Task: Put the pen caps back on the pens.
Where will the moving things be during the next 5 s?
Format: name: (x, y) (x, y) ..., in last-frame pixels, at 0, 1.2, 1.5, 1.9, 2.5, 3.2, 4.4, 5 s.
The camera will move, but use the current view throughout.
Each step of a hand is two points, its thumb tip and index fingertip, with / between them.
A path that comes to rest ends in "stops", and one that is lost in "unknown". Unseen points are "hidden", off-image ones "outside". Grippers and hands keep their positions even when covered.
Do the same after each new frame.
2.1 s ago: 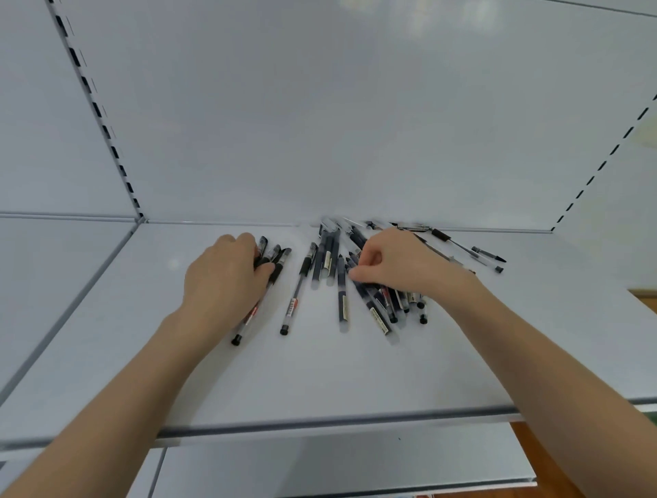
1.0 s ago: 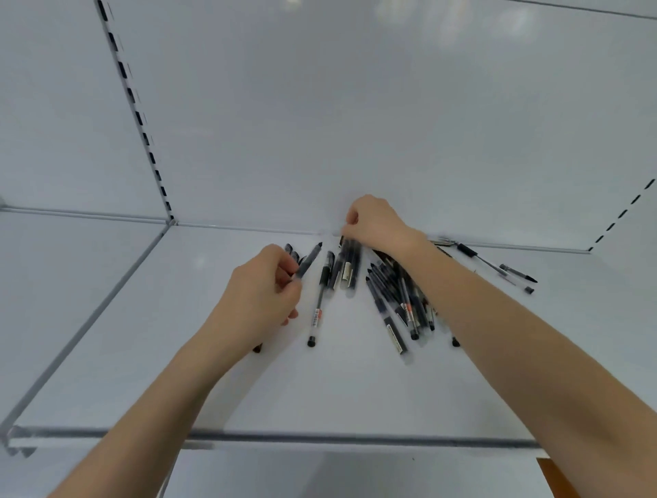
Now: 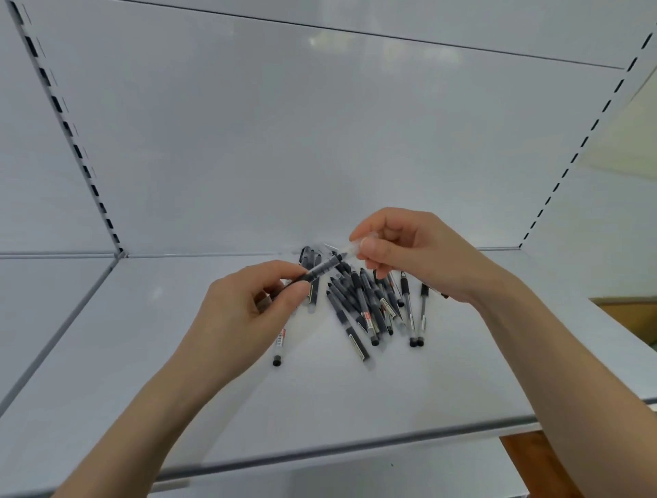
grey gel pen: (300, 280) (211, 310) (193, 315) stops
grey gel pen: (348, 327) (347, 320) (312, 280) (279, 279) (294, 285) (297, 290) (209, 320) (209, 320)
translucent pen cap: (355, 247) (244, 274) (219, 280) stops
translucent pen cap: hidden hidden hidden hidden (338, 217) (325, 249) (244, 279) (244, 279)
left hand: (307, 283)/(317, 284) (225, 295)/(220, 300) (320, 290)/(322, 285) (273, 293)/(289, 288) (295, 293)/(305, 301) (298, 293)/(302, 319) (320, 278)/(300, 279) (292, 292)/(279, 303)
right hand: (357, 243)/(349, 241) (336, 302)/(359, 312) (312, 264)/(312, 278) (324, 268)/(335, 268) (339, 214)/(340, 195) (332, 240)/(332, 227) (332, 250)/(338, 254) (324, 246)/(334, 248)

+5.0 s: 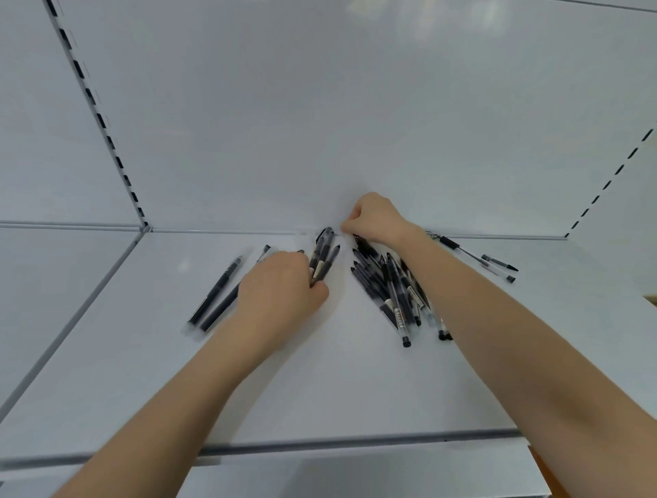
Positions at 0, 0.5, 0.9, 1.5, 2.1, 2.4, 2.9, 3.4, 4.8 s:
grey gel pen: (322, 271) (331, 269) (337, 272) (274, 278) (217, 300) stops
grey gel pen: hidden hidden hidden hidden hidden (304, 279) (302, 289) (324, 275) (298, 264)
clear pen with black grip: (292, 312) (292, 312) (292, 312) (292, 312) (290, 278) (289, 269) (287, 279) hidden hidden
translucent pen cap: (344, 226) (384, 198) (372, 219) (295, 246) (244, 262) hidden hidden hidden hidden
translucent pen cap: hidden hidden hidden hidden hidden hidden (326, 213) (392, 208) (341, 228)
left hand: (314, 275)/(300, 286) (322, 281)/(321, 288) (329, 284)/(336, 283) (274, 277)/(270, 283) (321, 271)/(301, 273) (308, 289)/(285, 294) (294, 296)/(276, 309) (315, 284)/(312, 288) (296, 262)/(296, 274)
right hand: (349, 228)/(360, 231) (393, 180)/(390, 176) (378, 203)/(379, 191) (361, 224)/(358, 214) (349, 223)/(343, 227) (317, 227)/(326, 235) (327, 219)/(330, 223) (387, 205)/(387, 202) (350, 217)/(342, 212)

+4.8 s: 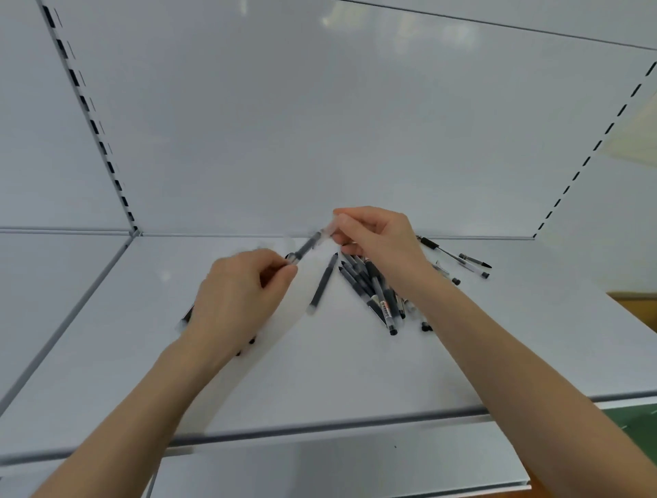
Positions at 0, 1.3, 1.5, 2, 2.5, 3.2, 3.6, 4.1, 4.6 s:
grey gel pen: (293, 259) (216, 318) (216, 318) (216, 318) (216, 318) (216, 318) (216, 318) hidden hidden
grey gel pen: (323, 281) (283, 295) (287, 269) (330, 270) (315, 262) (317, 280) (323, 299) (262, 285) (289, 297)
clear pen with black grip: (382, 300) (382, 300) (382, 300) (382, 300) (382, 300) (382, 300) (382, 300) (382, 300) (402, 304)
translucent pen cap: (330, 228) (281, 283) hidden hidden hidden hidden hidden hidden hidden
translucent pen cap: hidden hidden (346, 203) (383, 217) (394, 220) (380, 248) (374, 271) (280, 257) (308, 279)
left hand: (289, 260)/(289, 271) (264, 294)/(261, 295) (274, 282)/(280, 278) (313, 288)/(324, 287) (292, 284)/(303, 282) (298, 291)/(311, 296) (311, 307)/(313, 317) (263, 281)/(246, 279) (298, 284)/(283, 276)
right hand: (338, 217)/(330, 213) (297, 231)/(300, 233) (339, 194)/(344, 191) (382, 208)/(385, 205) (391, 225)/(377, 210) (375, 256)/(368, 245) (371, 278)/(365, 262) (370, 273)/(390, 285) (389, 289)/(405, 300)

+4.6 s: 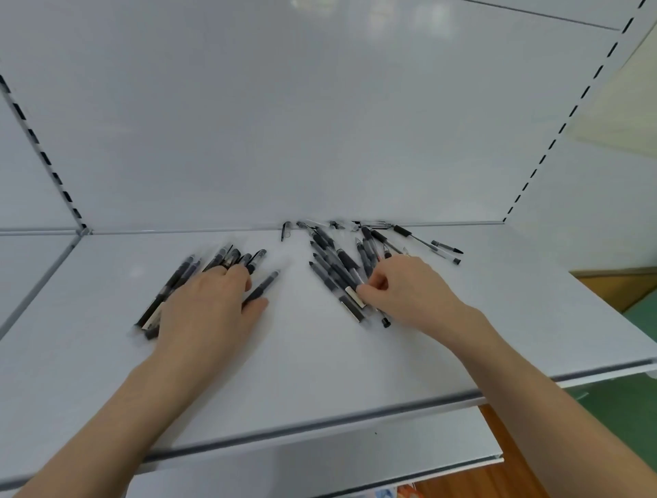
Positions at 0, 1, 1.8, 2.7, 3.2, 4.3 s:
grey gel pen: (254, 295) (240, 304) stops
clear pen with black grip: (373, 295) (229, 286) (269, 271) (220, 278) hidden hidden
left hand: (263, 280)/(248, 272) (238, 258)/(240, 271) (282, 261)/(289, 271) (232, 264)/(218, 258) (234, 262)/(222, 254) (244, 252)/(247, 267)
right hand: (360, 280)/(377, 291) (283, 226)/(289, 224) (298, 215)/(299, 208) (340, 257)/(349, 260) (345, 264)/(359, 268) (288, 219)/(292, 227)

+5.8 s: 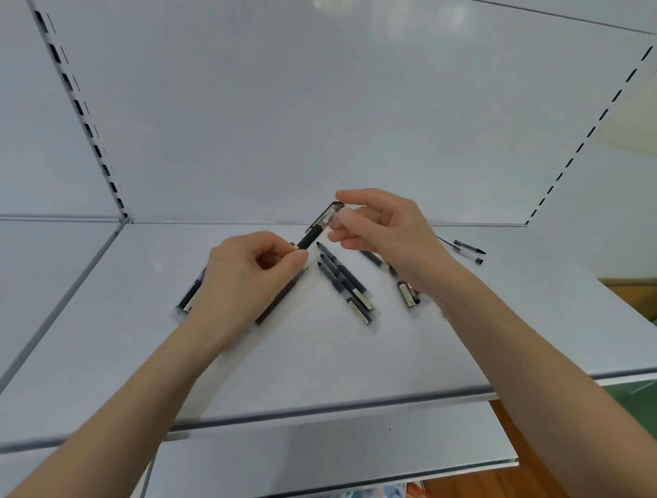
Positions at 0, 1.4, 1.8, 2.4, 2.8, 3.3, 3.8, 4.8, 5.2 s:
grey gel pen: (342, 268) (251, 265) (234, 265) (282, 264) (296, 255) (299, 259) (303, 262) hidden hidden
grey gel pen: (347, 283) (347, 283) (347, 283) (347, 283) (347, 283) (347, 283) (347, 283) (330, 254) (305, 261)
translucent pen cap: hidden hidden hidden (333, 200) (361, 210) (357, 222) (352, 233) hidden hidden
left hand: (301, 248)/(300, 263) (255, 238)/(257, 247) (240, 238)/(244, 244) (293, 244)/(306, 244) (310, 249)/(324, 247) (312, 256)/(326, 259) (318, 254)/(328, 264) (335, 226)/(334, 249) (321, 236)/(321, 250)
right hand: (342, 211)/(334, 196) (300, 208)/(297, 213) (285, 218)/(291, 219) (333, 193)/(328, 162) (357, 207)/(349, 191) (345, 226)/(336, 220) (343, 236)/(333, 230) (348, 256)/(347, 263) (372, 215)/(373, 212)

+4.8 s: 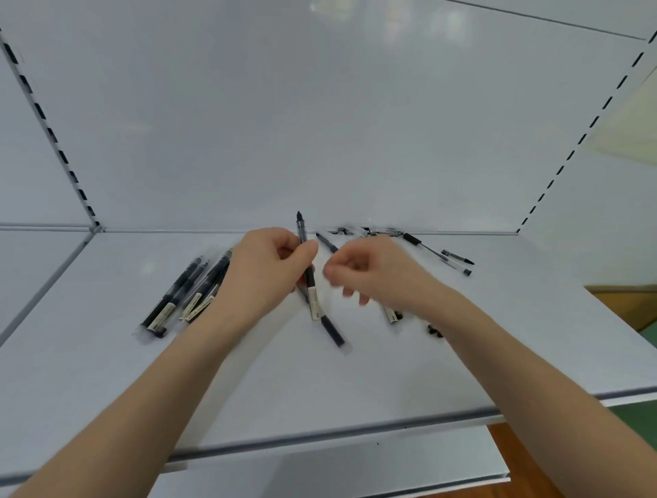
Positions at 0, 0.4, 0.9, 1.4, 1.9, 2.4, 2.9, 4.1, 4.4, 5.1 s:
grey gel pen: (308, 267) (281, 275) (296, 259) (290, 267) (285, 284) (281, 283) (291, 283) (282, 274) (275, 277) (283, 282)
translucent pen cap: hidden hidden (371, 208) (363, 225) (350, 247) (354, 238) (354, 230) (358, 240) (362, 253) (354, 228)
left hand: (313, 239)/(311, 262) (297, 249)/(297, 265) (316, 249)/(320, 260) (310, 263)/(318, 273) (303, 281)/(309, 293) (299, 278)/(305, 292) (312, 279)/(318, 293) (303, 273)/(312, 286) (300, 271)/(306, 274) (299, 281)/(310, 296)
right hand: (326, 270)/(325, 278) (357, 224)/(358, 221) (367, 214)/(362, 205) (362, 228)/(351, 217) (352, 247)/(336, 240) (355, 245)/(343, 226) (352, 220)/(344, 222) (367, 243)/(352, 232) (361, 263)/(346, 241) (367, 214)/(364, 204)

